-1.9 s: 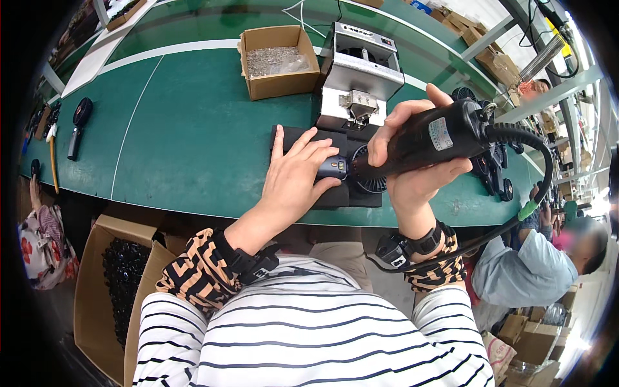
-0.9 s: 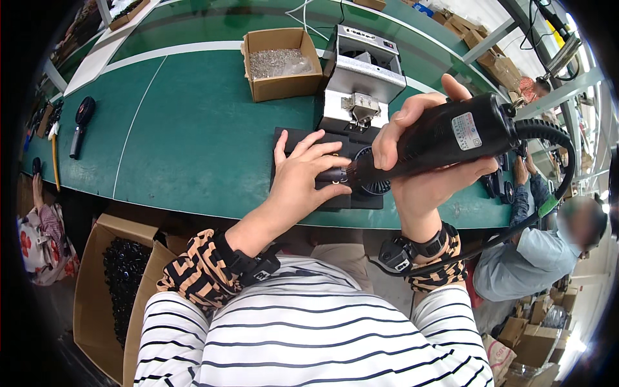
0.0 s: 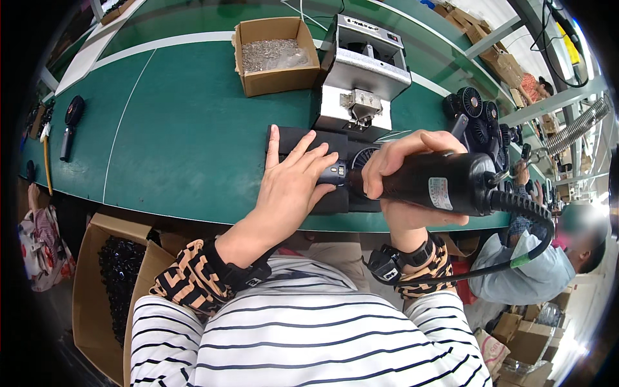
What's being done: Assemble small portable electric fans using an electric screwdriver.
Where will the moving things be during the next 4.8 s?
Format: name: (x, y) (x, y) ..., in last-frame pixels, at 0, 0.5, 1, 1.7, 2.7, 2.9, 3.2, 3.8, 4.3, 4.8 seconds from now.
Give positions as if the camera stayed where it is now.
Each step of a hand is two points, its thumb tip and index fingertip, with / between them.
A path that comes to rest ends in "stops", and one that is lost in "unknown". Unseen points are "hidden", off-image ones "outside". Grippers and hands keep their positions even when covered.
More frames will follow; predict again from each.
black electric screwdriver: (430, 182) (454, 110) (454, 104) (387, 19) (387, 19) (379, 6) (456, 66) (415, 68) (424, 102) (420, 127)
dark blue handheld fan: (347, 172) (351, 181) (284, 141) (112, 123) (103, 132) stops
dark blue handheld fan: hidden hidden hidden (465, 119) (345, 162) (316, 172) (340, 171) (345, 172) stops
left hand: (328, 187)/(335, 156) (327, 185)/(341, 148) (286, 161)/(279, 143) (108, 132)/(99, 122) (307, 181)/(331, 149) (289, 191)/(309, 157) (314, 185)/(323, 152) (329, 185)/(331, 153) stops
right hand: (473, 243)/(427, 120) (540, 136)/(463, 46) (506, 108)/(470, 59) (452, 124)/(472, 111) (449, 76)/(491, 59) outside (501, 48)/(472, 30) (488, 63)/(427, 10) (500, 125)/(429, 39) (480, 154)/(416, 73)

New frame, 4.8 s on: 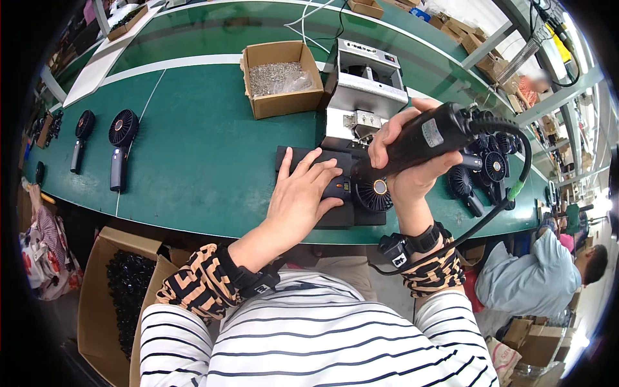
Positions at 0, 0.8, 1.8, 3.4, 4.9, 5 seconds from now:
black electric screwdriver: (418, 142) (443, 97) (420, 132) (432, 166) (475, 104) (466, 80)
dark blue handheld fan: (352, 188) (352, 189) (350, 189) (351, 188) (321, 175) (309, 166)
left hand: (337, 202)/(337, 173) (339, 200)/(338, 169) (337, 201)/(337, 172) (336, 200)/(338, 172) (315, 194)/(309, 176) (309, 189)/(304, 173)
right hand: (469, 165)/(410, 95) (511, 109)/(443, 40) (477, 147)/(418, 76) (488, 191)/(424, 93) (496, 93)/(475, 64) (482, 102)/(471, 77)

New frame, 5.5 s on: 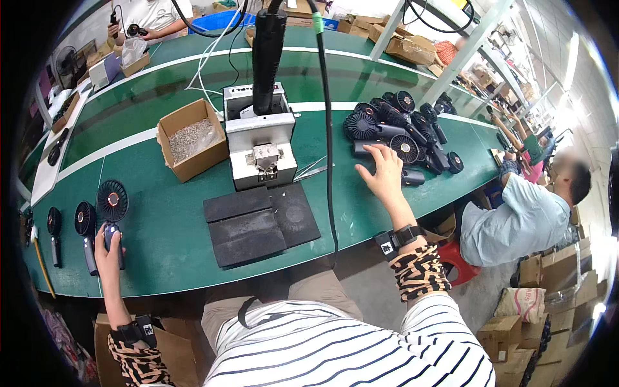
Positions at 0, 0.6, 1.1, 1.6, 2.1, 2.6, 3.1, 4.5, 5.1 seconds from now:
black electric screwdriver: (266, 60) (266, 60) (266, 60) (340, 64) (308, 104) (324, 121) (315, 103) (332, 132) (332, 160)
dark blue handheld fan: (401, 177) (380, 165) (285, 215) (274, 219) stops
left hand: (113, 233)/(106, 222) (230, 233)/(227, 207) (274, 244)/(267, 204) (262, 241)/(254, 209) (273, 232)/(263, 206) unknown
right hand: (358, 168)/(366, 148) (373, 172)/(377, 151) (342, 143)/(332, 126) (297, 52)/(318, 19) (310, 78)/(274, 59) (323, 116)/(282, 75) (319, 85)/(280, 59) (333, 139)/(284, 90) (341, 175)/(271, 133)

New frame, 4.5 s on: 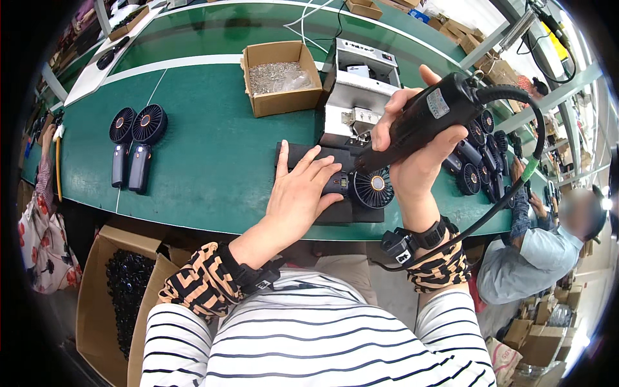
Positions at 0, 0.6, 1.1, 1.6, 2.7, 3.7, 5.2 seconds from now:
black electric screwdriver: (421, 122) (411, 145) (432, 128) (438, 136) (426, 128) (415, 140) (423, 86)
left hand: (335, 197)/(337, 167) (336, 199)/(338, 168) (348, 194)/(345, 171) (345, 194)/(338, 186) (336, 197)/(336, 166) stops
right hand: (475, 140)/(418, 65) (462, 174)/(394, 102) (491, 152)/(414, 68) (503, 166)/(422, 70) (480, 151)/(418, 72) (453, 159)/(401, 98) (470, 103)/(426, 39)

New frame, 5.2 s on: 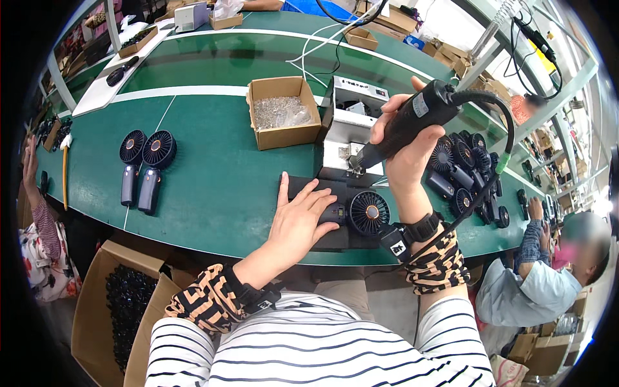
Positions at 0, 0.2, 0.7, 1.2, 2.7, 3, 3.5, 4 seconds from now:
black electric screwdriver: (406, 124) (406, 122) (415, 176) (411, 186) (416, 189) (422, 185) (424, 192) (426, 189)
left hand: (334, 226)/(332, 198) (334, 226)/(332, 199) (334, 223)/(333, 197) (334, 224)/(333, 197) (341, 233)/(338, 224) (334, 226)/(337, 197) (340, 228)/(343, 210) (333, 225)/(337, 198)
right hand: (447, 136)/(412, 77) (446, 129)/(408, 78) (459, 199)/(409, 120) (452, 210)/(408, 134) (468, 214)/(405, 128) (468, 211)/(415, 128) (471, 217)/(419, 134) (474, 214)/(421, 130)

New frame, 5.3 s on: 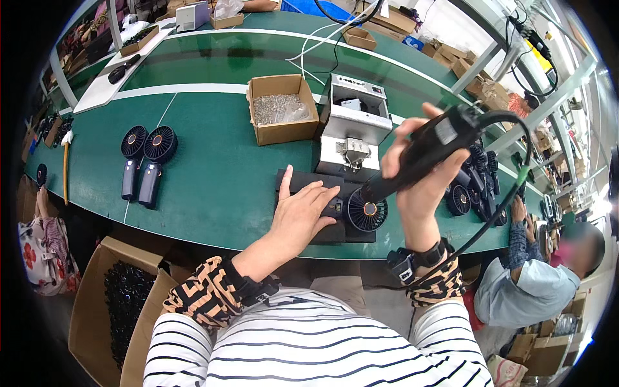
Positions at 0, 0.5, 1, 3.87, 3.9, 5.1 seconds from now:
black electric screwdriver: (426, 152) (471, 161) (463, 163) (420, 82) stops
dark blue handheld fan: (344, 207) (331, 187) (338, 199) (305, 189) (302, 190) (176, 166)
left hand: (331, 221)/(338, 188) (326, 208)/(319, 183) (333, 216)/(330, 200) (303, 210)/(296, 186) (300, 211)/(294, 186) (174, 188)/(162, 172)
right hand: (474, 156)/(422, 104) (520, 172)/(479, 113) (512, 170)/(469, 112) (381, 189)/(375, 183) (382, 189)/(375, 183) (380, 194)/(375, 190)

